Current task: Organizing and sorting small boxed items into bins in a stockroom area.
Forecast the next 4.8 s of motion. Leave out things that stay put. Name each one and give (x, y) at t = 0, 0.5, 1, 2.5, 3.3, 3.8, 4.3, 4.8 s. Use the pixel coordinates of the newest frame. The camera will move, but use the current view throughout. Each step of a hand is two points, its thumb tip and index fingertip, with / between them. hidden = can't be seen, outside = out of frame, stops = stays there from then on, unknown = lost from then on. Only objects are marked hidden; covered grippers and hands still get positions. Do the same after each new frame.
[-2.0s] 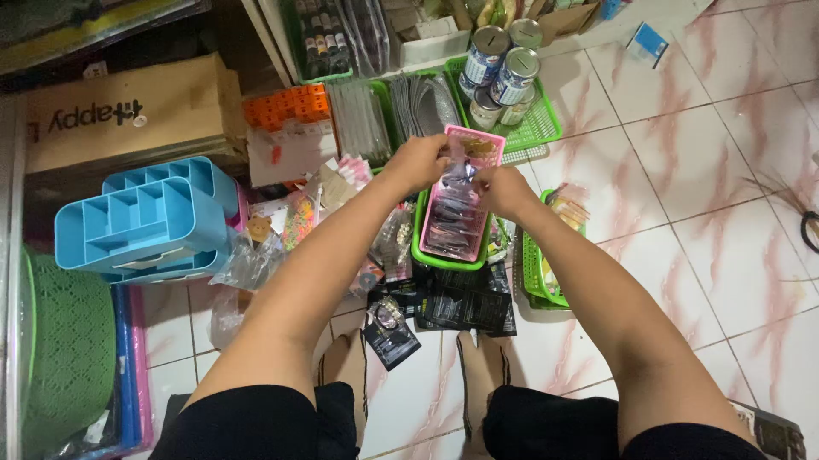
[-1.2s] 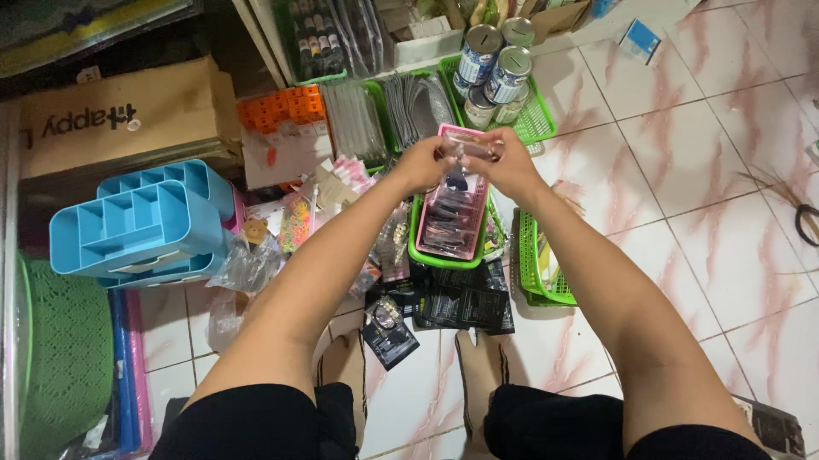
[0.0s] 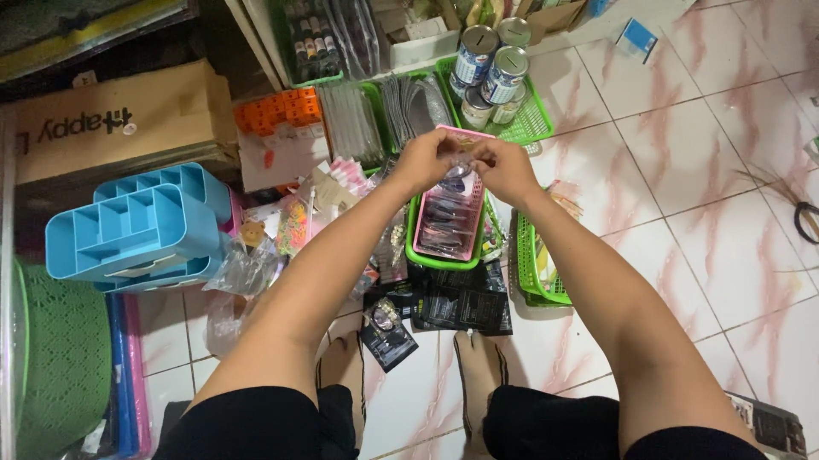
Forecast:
clear packet with dark hair ties: (461, 158) (463, 168) (462, 151) (459, 180) (448, 191) (450, 189) (448, 192) hidden
white card of gold hair clips: (464, 146) (464, 146) (464, 146) (464, 146) (464, 146) (464, 146) (464, 146) (453, 164)
left hand: (453, 162)/(454, 146) (454, 171)/(459, 159) (457, 165)/(450, 146) (436, 178)/(445, 170) (430, 182)/(432, 179) stops
right hand: (472, 164)/(471, 160) (473, 171)/(471, 163) (473, 166)/(478, 162) (474, 181)/(474, 176) (470, 203)/(463, 197) (469, 191)/(472, 181) (466, 191)/(467, 189) (467, 204)/(464, 190)

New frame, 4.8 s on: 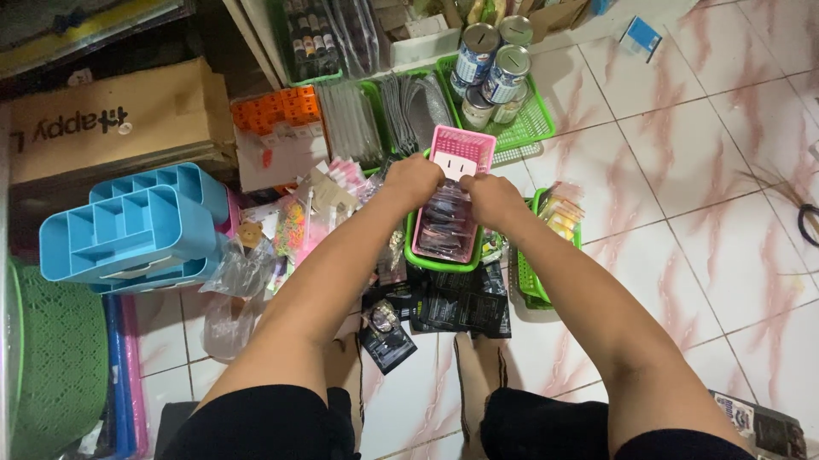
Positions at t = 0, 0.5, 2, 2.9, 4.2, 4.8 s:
white card of gold hair clips: (454, 166) (454, 167) (454, 167) (460, 162) (449, 157) (470, 157)
left hand: (433, 188)/(436, 185) (431, 186)/(435, 185) (437, 173)/(434, 172) (445, 175)/(446, 158) (430, 151)/(428, 134) (349, 196)/(352, 185)
right hand: (468, 205)/(465, 192) (470, 202)/(469, 195) (474, 184)/(473, 180) (474, 166)/(476, 157) (462, 169)/(465, 161) (407, 205)/(409, 200)

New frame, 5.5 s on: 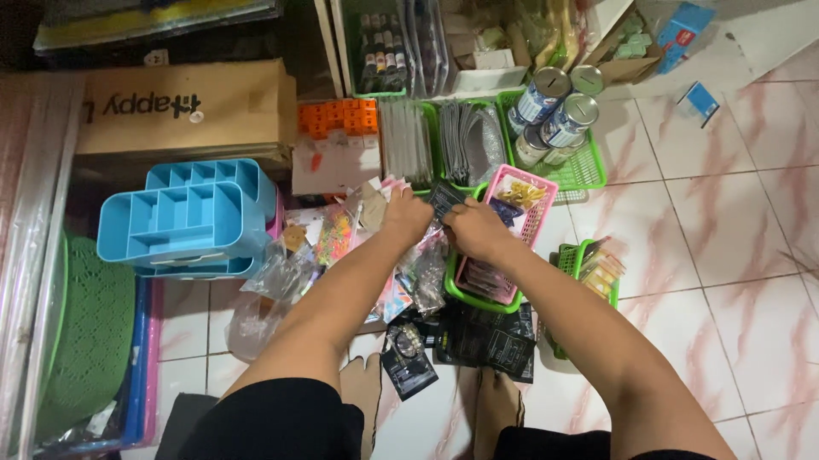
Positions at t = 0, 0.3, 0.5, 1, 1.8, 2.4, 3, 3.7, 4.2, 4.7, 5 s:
small clear accessory packet: hidden (437, 208) (455, 197) (522, 189) (530, 189) (514, 201) (503, 211) hidden hidden hidden hidden
left hand: (418, 219)/(418, 221) (428, 213)/(427, 204) (447, 186)/(444, 175) (520, 182)/(515, 151) (529, 204)/(523, 166) (499, 199)/(503, 190) (481, 205)/(485, 204) (474, 195)/(481, 175) (440, 227)/(448, 220) (449, 232)/(461, 225) (448, 211)/(451, 205)
right hand: (451, 234)/(452, 229) (455, 229)/(455, 223) (471, 205)/(491, 185) (536, 191)/(531, 194) (539, 194)/(554, 171) (533, 213)/(530, 206) (527, 233)/(515, 218) (520, 216)/(513, 192) (482, 225)/(473, 209) (484, 228)/(475, 219) (488, 214)/(479, 192)

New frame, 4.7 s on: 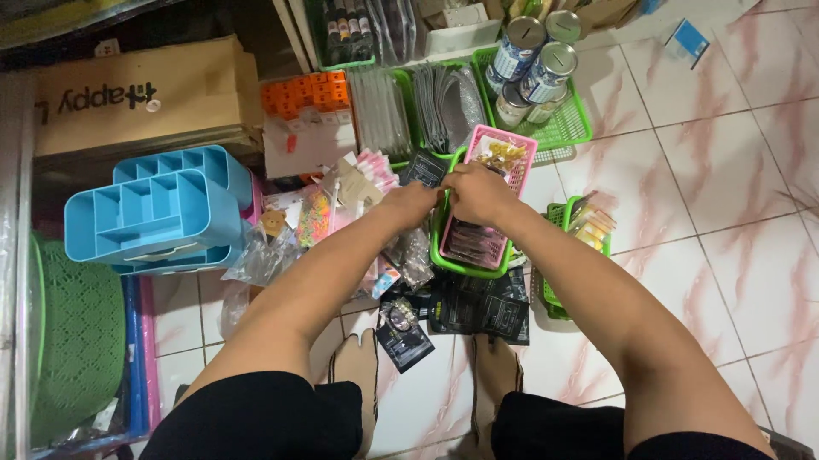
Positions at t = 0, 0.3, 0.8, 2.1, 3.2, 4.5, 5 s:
clear packet with beaded hair tie: hidden (426, 190) (487, 155) (502, 152) (499, 163) (482, 189) hidden
left hand: (426, 209)/(439, 201) (422, 188)/(425, 181) (464, 144)/(461, 147) (492, 136)/(491, 139) (485, 167)/(489, 155) (459, 206)/(473, 184) (436, 166)/(448, 140)
right hand: (457, 202)/(449, 193) (461, 187)/(450, 164) (503, 156)/(506, 152) (525, 149)/(525, 144) (506, 166)/(513, 145) (498, 210)/(488, 191) (486, 186)/(473, 157)

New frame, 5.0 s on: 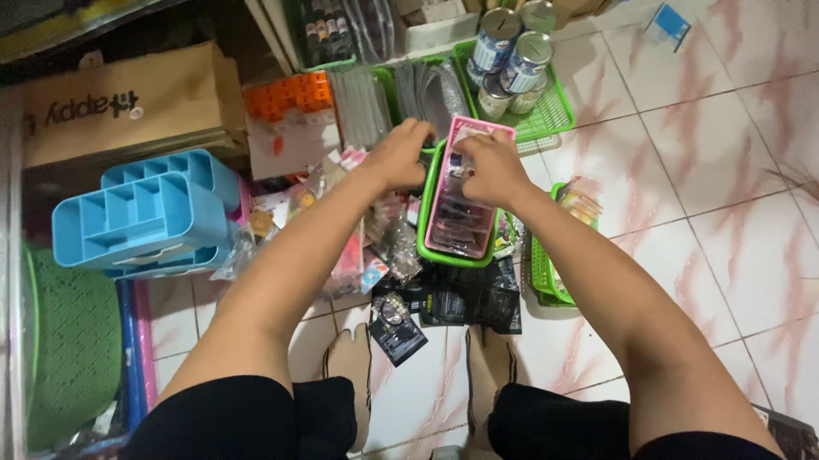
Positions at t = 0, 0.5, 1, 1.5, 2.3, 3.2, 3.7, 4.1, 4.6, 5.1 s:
crinkled clear packet with hair tie: hidden hidden hidden (402, 231) (462, 156) (479, 149) (471, 158) (475, 147) (470, 154) (466, 156)
left hand: (420, 160)/(431, 134) (365, 215)/(383, 208) (390, 219)/(397, 212) (399, 223)/(397, 223) (442, 148)/(444, 137) (442, 174)/(461, 163) (446, 167)/(455, 156) (456, 141)/(457, 125) (463, 131)/(465, 131) (474, 130)/(473, 128)
right hand: (471, 178)/(457, 149) (418, 209)/(410, 199) (421, 210)/(412, 201) (427, 211)/(419, 203) (484, 162)/(482, 152) (501, 152)/(501, 138) (490, 153)/(486, 144) (504, 145)/(504, 142) (490, 159)/(494, 142) (479, 140)/(489, 128)

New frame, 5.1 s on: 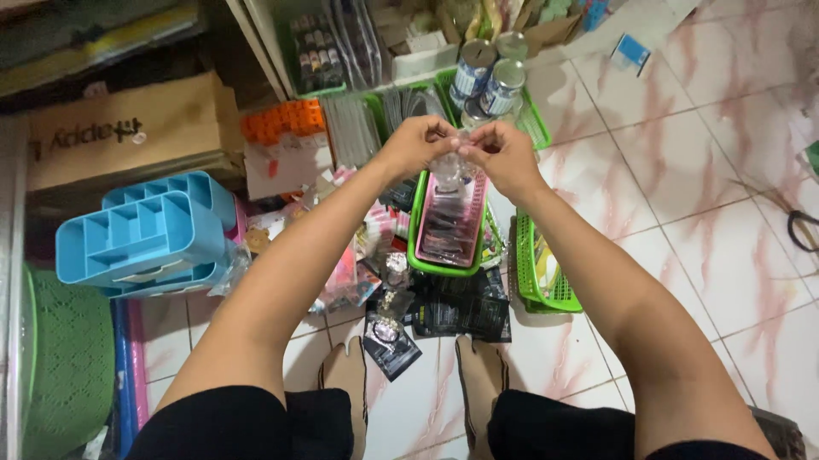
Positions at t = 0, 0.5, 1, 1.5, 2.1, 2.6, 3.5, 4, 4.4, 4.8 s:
crinkled clear packet with hair tie: (452, 166) (461, 111) (469, 151) (477, 145) (467, 142) (471, 138) (478, 124) (460, 113) (455, 121) (469, 124)
left hand: (458, 142)/(457, 140) (470, 60)/(467, 67) (455, 128)/(459, 130) (459, 139)/(458, 144) (449, 147)/(438, 148) (454, 148)/(451, 145) (466, 107)/(470, 100) (434, 77)/(437, 84) (444, 86)/(446, 92) (459, 96)/(460, 100)
right hand: (462, 151)/(471, 139) (480, 87)/(480, 80) (492, 133)/(492, 136) (498, 133)/(495, 136) (483, 146)/(491, 135) (482, 149)/(497, 120) (502, 109)/(499, 109) (510, 106)/(520, 107) (521, 124)/(513, 122) (497, 106)/(497, 107)

